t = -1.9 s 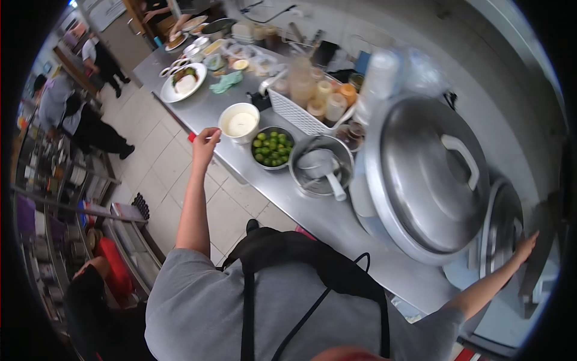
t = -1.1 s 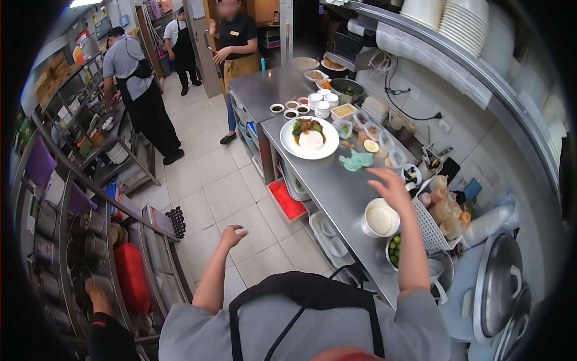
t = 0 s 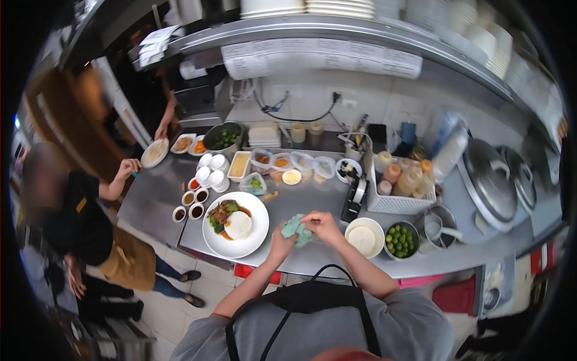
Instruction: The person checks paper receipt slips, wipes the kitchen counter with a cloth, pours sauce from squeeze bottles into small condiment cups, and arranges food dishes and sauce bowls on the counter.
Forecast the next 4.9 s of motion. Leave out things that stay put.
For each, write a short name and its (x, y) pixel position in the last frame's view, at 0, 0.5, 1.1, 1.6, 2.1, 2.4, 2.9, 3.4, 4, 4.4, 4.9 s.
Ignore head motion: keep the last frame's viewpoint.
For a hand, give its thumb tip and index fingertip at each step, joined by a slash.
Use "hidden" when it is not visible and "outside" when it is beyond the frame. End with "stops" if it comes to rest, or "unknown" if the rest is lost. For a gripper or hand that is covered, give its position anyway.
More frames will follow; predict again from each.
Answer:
green cleaning cloth: (297, 230) (309, 232) (311, 241) stops
white paper bowl: (364, 237) (364, 237) (363, 241) (464, 283) (499, 239) stops
left hand: (295, 234)/(292, 223) (262, 205)/(261, 191) (224, 135)/(226, 129) (261, 166)/(257, 163) (301, 194)/(297, 188) (292, 202)/(284, 195) (200, 106)/(187, 100) (189, 65)/(180, 64) (199, 55)/(184, 60) (208, 87)/(195, 86) (303, 216)/(303, 209)
right hand: (303, 226)/(299, 219) (313, 240)/(312, 229) (359, 264)/(361, 264) (461, 298)/(465, 297) (498, 251)/(503, 243) (529, 234)/(531, 230) (483, 198)/(490, 187) (469, 248)/(477, 237) (420, 215)/(422, 207) (421, 234)/(424, 226) (336, 202)/(342, 180)

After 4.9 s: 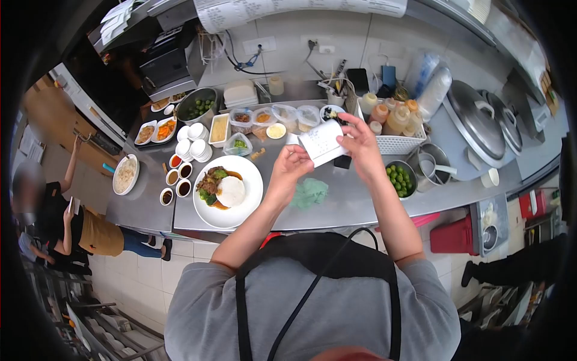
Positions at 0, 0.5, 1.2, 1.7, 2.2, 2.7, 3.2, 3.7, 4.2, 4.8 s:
printed receipt slip: (322, 144) (333, 170) (411, 24) (412, 14) hidden hidden hidden hidden hidden hidden
small receipt slip: hidden (289, 131) (306, 180) (348, 156) (362, 174) (353, 181) (391, 260) outside hidden hidden
small receipt slip: hidden (259, 132) (284, 155) (345, 128) (368, 194) (355, 198) (368, 309) outside outside outside
left hand: (308, 159)/(305, 152) (300, 135)/(304, 133) (310, 192)/(310, 184) (350, 169)/(348, 157) (358, 186)/(359, 183) (350, 182)/(345, 182) (397, 258)/(408, 240) outside unknown
right hand: (339, 140)/(340, 117) (354, 171)/(343, 161) (425, 33)/(426, 20) (374, 154)/(373, 140) (380, 202)/(383, 194) (361, 208)/(361, 200) (369, 314)/(378, 305) outside outside outside

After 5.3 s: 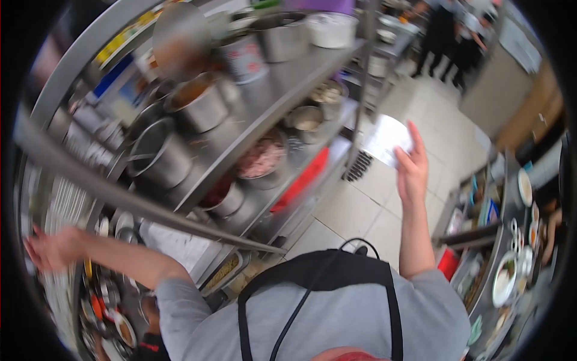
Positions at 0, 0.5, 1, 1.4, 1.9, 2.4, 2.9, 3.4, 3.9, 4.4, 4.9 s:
small receipt slip: (388, 140) (460, 126) (441, 101) (454, 88) (434, 39) (412, 1) outside hidden hidden hidden hidden
right hand: (398, 149)/(410, 125) (469, 132)/(470, 120) (449, 106)/(450, 97) (461, 93)/(458, 90) (440, 42)/(437, 39) (418, 3)/(415, 1) outside outside outside (453, 54)/(455, 54) (465, 116)/(468, 118)

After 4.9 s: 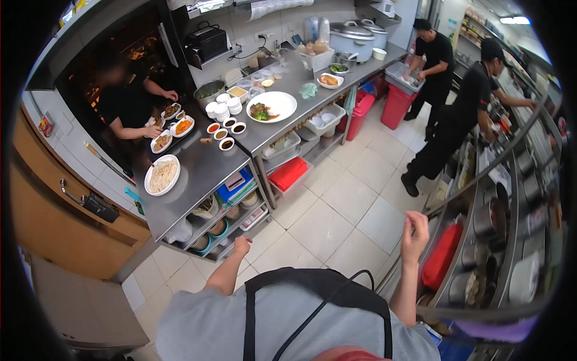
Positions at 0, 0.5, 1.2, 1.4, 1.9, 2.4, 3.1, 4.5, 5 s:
green cleaning cloth: (308, 90) (308, 90) (308, 90) (307, 90) (295, 77) (290, 91) (336, 97) hidden (313, 89)
white square dish of pork: (330, 81) (330, 81) (330, 81) (330, 81) (330, 81) (330, 81) (329, 81) (318, 76) (306, 87)
left hand: (246, 244)/(251, 242) (274, 180)/(279, 178) (302, 104)/(302, 99) (300, 101)/(302, 94) (287, 89)/(288, 84) (294, 85)/(294, 81) (315, 76)/(314, 80) (314, 82)/(313, 82) (303, 94)/(298, 94)
right hand: (410, 219)/(409, 214) (346, 123)/(344, 119) (325, 97)/(322, 94) (312, 85)/(307, 81) (298, 62)/(297, 62) (289, 91)/(286, 84) (341, 96)/(334, 90) (323, 85)/(317, 88) (313, 89)/(309, 82)

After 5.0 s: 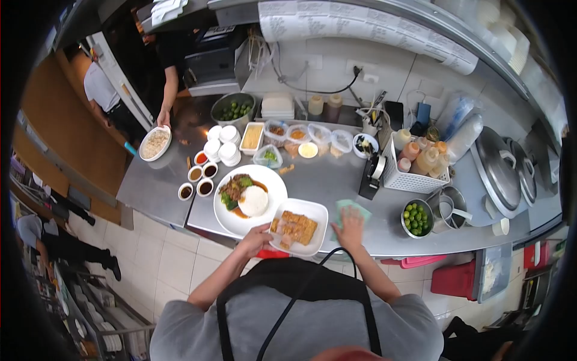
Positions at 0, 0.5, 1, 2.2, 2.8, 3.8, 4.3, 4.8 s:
green cleaning cloth: (352, 214) (320, 180) (375, 243) (355, 211) (355, 210) (355, 210) (355, 209) (354, 224)
white square dish of pork: (298, 227) (299, 221) (313, 187) (311, 182) stops
long printed receipt slip: (275, 22) (275, 22) (275, 22) (278, 24) (275, 36) (276, 39) (276, 33) (276, 24)
left hand: (272, 239)/(278, 225) (274, 235)/(280, 222) (305, 205)/(303, 197) (258, 45)/(253, 37) (255, 70)/(250, 65) (254, 75)/(252, 69) (259, 54)/(264, 52) (295, 133)/(279, 88)
right hand: (333, 225)/(344, 207) (306, 192)/(312, 177) (367, 252)/(373, 240) (343, 218)/(353, 205) (343, 219)/(353, 205) (344, 218)/(353, 205) (344, 218)/(353, 205) (355, 217)/(358, 210)

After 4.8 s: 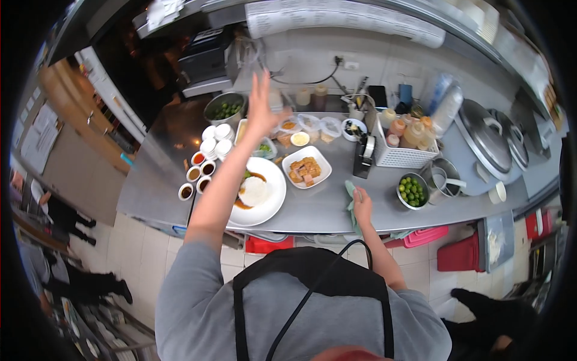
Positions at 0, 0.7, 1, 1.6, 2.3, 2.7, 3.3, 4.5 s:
green cleaning cloth: (352, 203) (337, 207) (358, 197) (363, 195) stops
long printed receipt slip: (263, 20) (263, 20) (263, 20) (265, 23) (245, 33) (248, 21) stops
small white condiment cup: hidden (230, 147) (230, 147) (230, 147) (230, 147) (230, 147) (209, 146) (328, 148)
brown sauce squeeze bottle: (412, 134) (412, 134) (412, 134) (412, 134) (412, 134) (412, 134) hidden (422, 125)
left hand: (288, 115)/(270, 75) (338, 202)/(342, 178) (301, 128)/(294, 109) (252, 24)/(253, 18) (231, 25)/(233, 17) (222, 48)/(224, 45) (222, 150)/(212, 152) (319, 150)/(320, 146)
right hand: (353, 194)/(354, 187) (349, 181)/(345, 180) (358, 186)/(364, 187) (422, 54)/(443, 51) (437, 54)/(450, 47) (439, 55)/(450, 49) (419, 162)/(420, 158) (425, 119)/(444, 104)

